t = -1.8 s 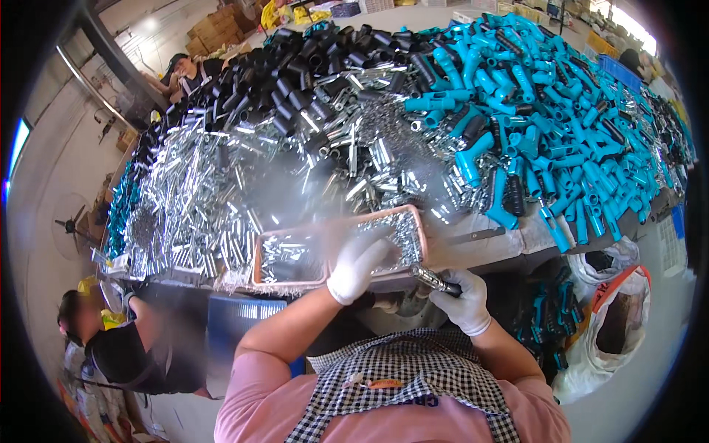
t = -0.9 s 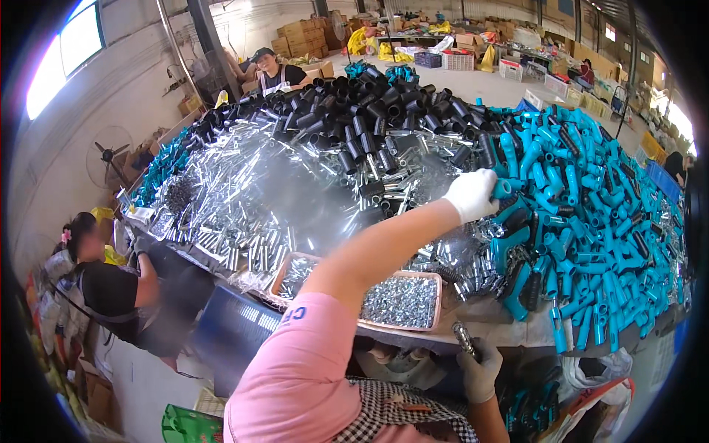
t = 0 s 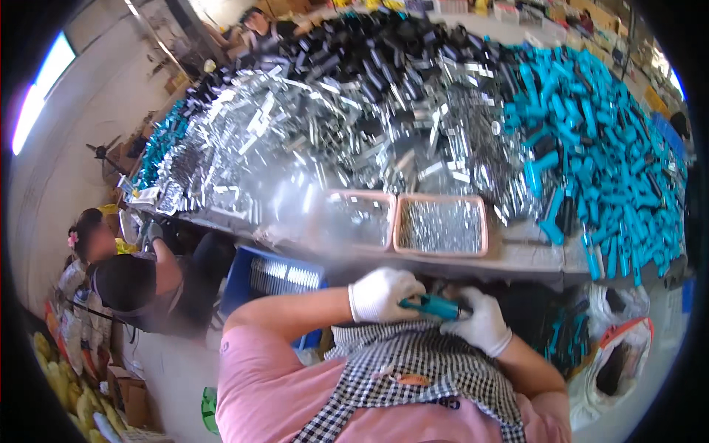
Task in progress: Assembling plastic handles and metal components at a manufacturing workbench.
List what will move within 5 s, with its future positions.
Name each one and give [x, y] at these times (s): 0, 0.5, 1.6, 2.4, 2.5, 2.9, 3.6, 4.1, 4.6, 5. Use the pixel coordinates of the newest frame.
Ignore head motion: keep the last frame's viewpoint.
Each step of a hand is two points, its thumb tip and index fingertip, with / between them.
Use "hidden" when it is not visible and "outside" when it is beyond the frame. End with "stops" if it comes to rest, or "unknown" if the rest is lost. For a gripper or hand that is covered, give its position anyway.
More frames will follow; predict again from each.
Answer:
teal plastic barrel sleeve: [432, 307] [433, 304] [445, 271] [460, 300] [459, 302] [458, 295] [479, 278] [470, 274] [463, 292] [462, 309]
left hand: [411, 313]/[419, 292] [419, 318]/[426, 298] [381, 213]/[382, 208] [439, 309]/[434, 295] [436, 312]/[433, 298] [440, 308]/[444, 282] [448, 236]/[445, 237] [449, 237]/[449, 233] [437, 297]/[447, 282] [441, 310]/[452, 294]
right hand: [443, 327]/[454, 300] [430, 323]/[435, 300] [447, 291]/[454, 275] [445, 311]/[456, 293] [444, 317]/[455, 300] [462, 314]/[468, 289] [487, 305]/[492, 282] [477, 300]/[483, 277] [464, 310]/[472, 285] [464, 329]/[464, 291]

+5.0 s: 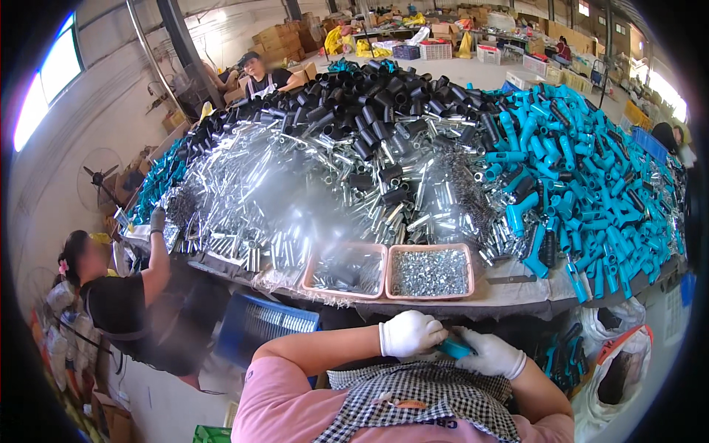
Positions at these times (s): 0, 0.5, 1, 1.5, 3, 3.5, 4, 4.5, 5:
metal valve tube assembly: hidden hidden [492, 348] [475, 353] [456, 350] [455, 361] hidden hidden hidden
teal plastic barrel sleeve: [453, 348] [480, 310] [473, 307] [453, 328] [430, 315] [425, 323] [430, 344] [429, 356] hidden
black plastic collar sleeve: [345, 274] [345, 274] hidden hidden hidden [393, 296] [434, 318] [444, 320] [454, 335]
left hand: [433, 350]/[443, 335] [434, 286]/[425, 282] [434, 274]/[431, 273] [439, 325]/[440, 317] [339, 285]/[350, 266] [380, 296]/[393, 271] [432, 288]/[445, 295] [450, 339]/[452, 335] [450, 348]/[449, 326]
right hand: [456, 365]/[454, 332] [487, 333]/[484, 309] [487, 325]/[471, 309] [467, 329]/[443, 320] [449, 326]/[430, 314] [446, 333]/[422, 325] [428, 351]/[419, 343] [501, 261]/[504, 251] [471, 341]/[468, 318]

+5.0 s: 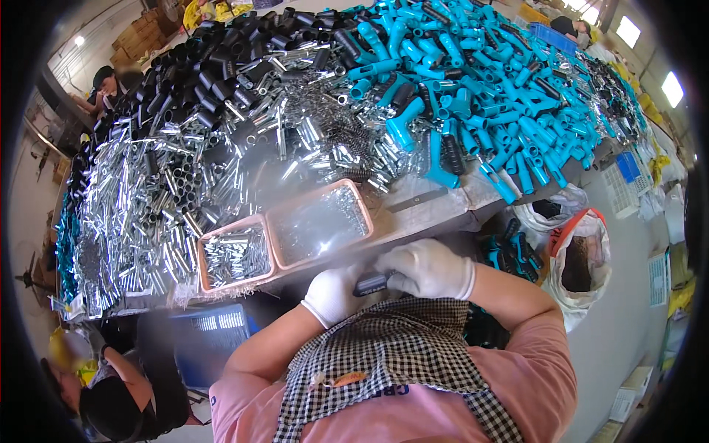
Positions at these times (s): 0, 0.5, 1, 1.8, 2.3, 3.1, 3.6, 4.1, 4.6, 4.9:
metal valve tube assembly: hidden hidden hidden hidden hidden hidden hidden hidden [260, 198] [303, 253]
teal plastic barrel sleeve: hidden hidden hidden hidden hidden hidden hidden hidden [280, 221] [297, 287]
black plastic collar sleeve: [371, 285] [357, 282] [355, 295] [352, 319] [317, 267] [320, 282] [313, 279] [341, 304] [306, 253] hidden
teal pistol-grip handle: [438, 166] [436, 170] [429, 212] [397, 286] [377, 256] [360, 264] [359, 252] [381, 295] [341, 290] [296, 322]
left hand: [375, 296]/[364, 273] [361, 295]/[349, 279] [347, 287]/[334, 272] [338, 342]/[336, 330] [308, 278]/[304, 264] [327, 296]/[321, 285] [328, 303]/[326, 283] [327, 314]/[328, 294] [262, 213]/[277, 202] [296, 264]/[309, 263]
right hand: [392, 287]/[377, 264] [420, 156]/[434, 130] [439, 248]/[416, 209] [390, 308]/[380, 307] [402, 284]/[392, 229] [408, 241]/[393, 226] [396, 259]/[377, 241] [383, 315]/[362, 278] [350, 314]/[328, 253] [402, 182]/[420, 170]

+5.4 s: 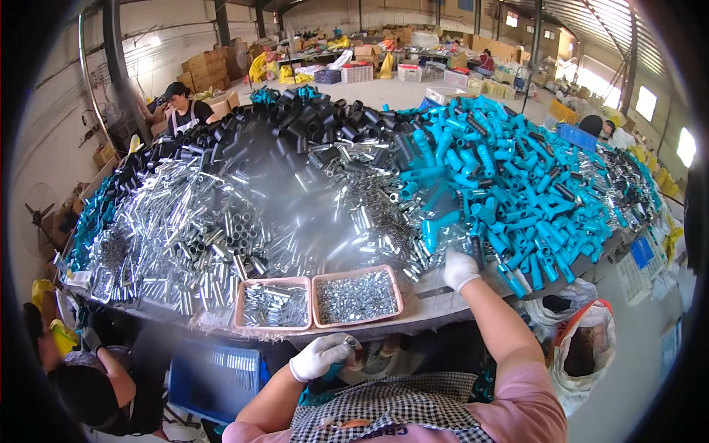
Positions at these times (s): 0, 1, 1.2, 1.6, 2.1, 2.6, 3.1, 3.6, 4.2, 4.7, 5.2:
metal valve tube assembly: [351, 342] [378, 350] [374, 357] [376, 358] [387, 353] [395, 356] [401, 359] [393, 365] stops
left hand: [348, 348]/[357, 351] [382, 359]/[386, 347] [382, 362]/[385, 350] [383, 364]/[382, 351] [384, 365]/[382, 354] [394, 368]/[393, 351] [396, 372]/[397, 353] [397, 376]/[397, 361] [398, 378]/[395, 363] [395, 376]/[393, 364] [392, 379]/[388, 367]
right hand: [449, 265]/[451, 259] [396, 342]/[388, 340] [385, 358]/[374, 352] [375, 356]/[369, 337] [383, 366]/[386, 348] [401, 364]/[410, 350] [395, 369]/[397, 353] [397, 367]/[411, 362] [399, 374]/[398, 359] [400, 374]/[402, 358] [394, 379]/[416, 365]

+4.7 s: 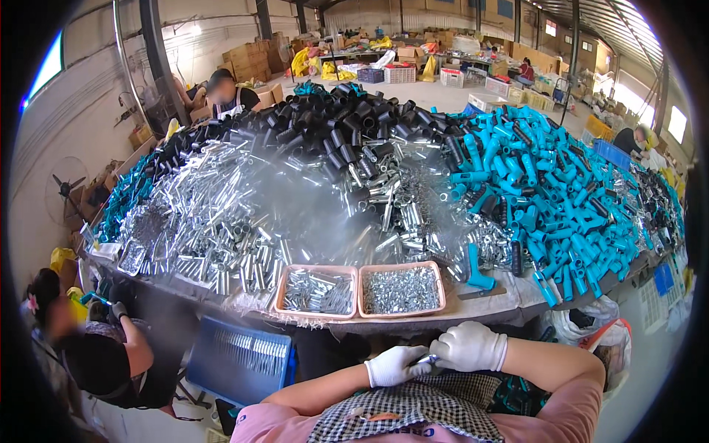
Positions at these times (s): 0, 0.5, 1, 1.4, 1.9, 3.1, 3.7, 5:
metal valve tube assembly: [428, 360] [432, 360] [320, 314] hidden hidden hidden hidden hidden
teal plastic barrel sleeve: hidden hidden [349, 325] [413, 351] hidden [411, 357] [541, 341] [541, 348]
black plastic collar sleeve: hidden hidden [383, 336] [427, 358] hidden [423, 369] [552, 344] [547, 352]
teal pistol-grip handle: hidden hidden [418, 346] [444, 362] [432, 374] [441, 393] [571, 353] [559, 358]
left hand: [430, 369]/[427, 358] [426, 372]/[422, 360] [324, 306]/[339, 312] [427, 352]/[435, 355] [424, 355]/[433, 361] [405, 334]/[416, 336] [444, 368]/[445, 363] [459, 367]/[460, 364]
right hand: [435, 367]/[440, 351] [428, 371]/[450, 360] [423, 370]/[409, 326] [436, 356]/[435, 359] [425, 347]/[424, 350] [446, 386]/[432, 369] [565, 353]/[566, 349] [554, 364]/[555, 359]

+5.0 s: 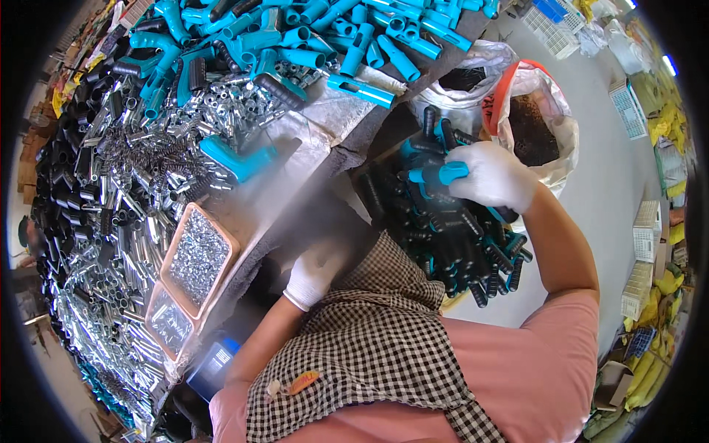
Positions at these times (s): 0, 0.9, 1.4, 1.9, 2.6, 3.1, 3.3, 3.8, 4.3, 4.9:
teal pistol-grip handle: [460, 174] [395, 173] hidden hidden hidden hidden hidden hidden hidden hidden
left hand: [336, 257]/[337, 248] [326, 264]/[327, 255] [328, 261]/[330, 252] [325, 246]/[323, 239] [316, 242]/[308, 228] [305, 261]/[303, 253] [309, 264]/[309, 258] [318, 267]/[316, 258] [321, 273]/[318, 266] [324, 279]/[317, 265]
right hand: [455, 189]/[455, 176] [402, 178]/[408, 172] [393, 148]/[394, 145] [199, 100]/[191, 98] [99, 153]/[98, 154] [321, 125]/[319, 127] [388, 149]/[386, 151] [386, 152]/[386, 155] [389, 126]/[400, 131] [374, 165]/[375, 164]

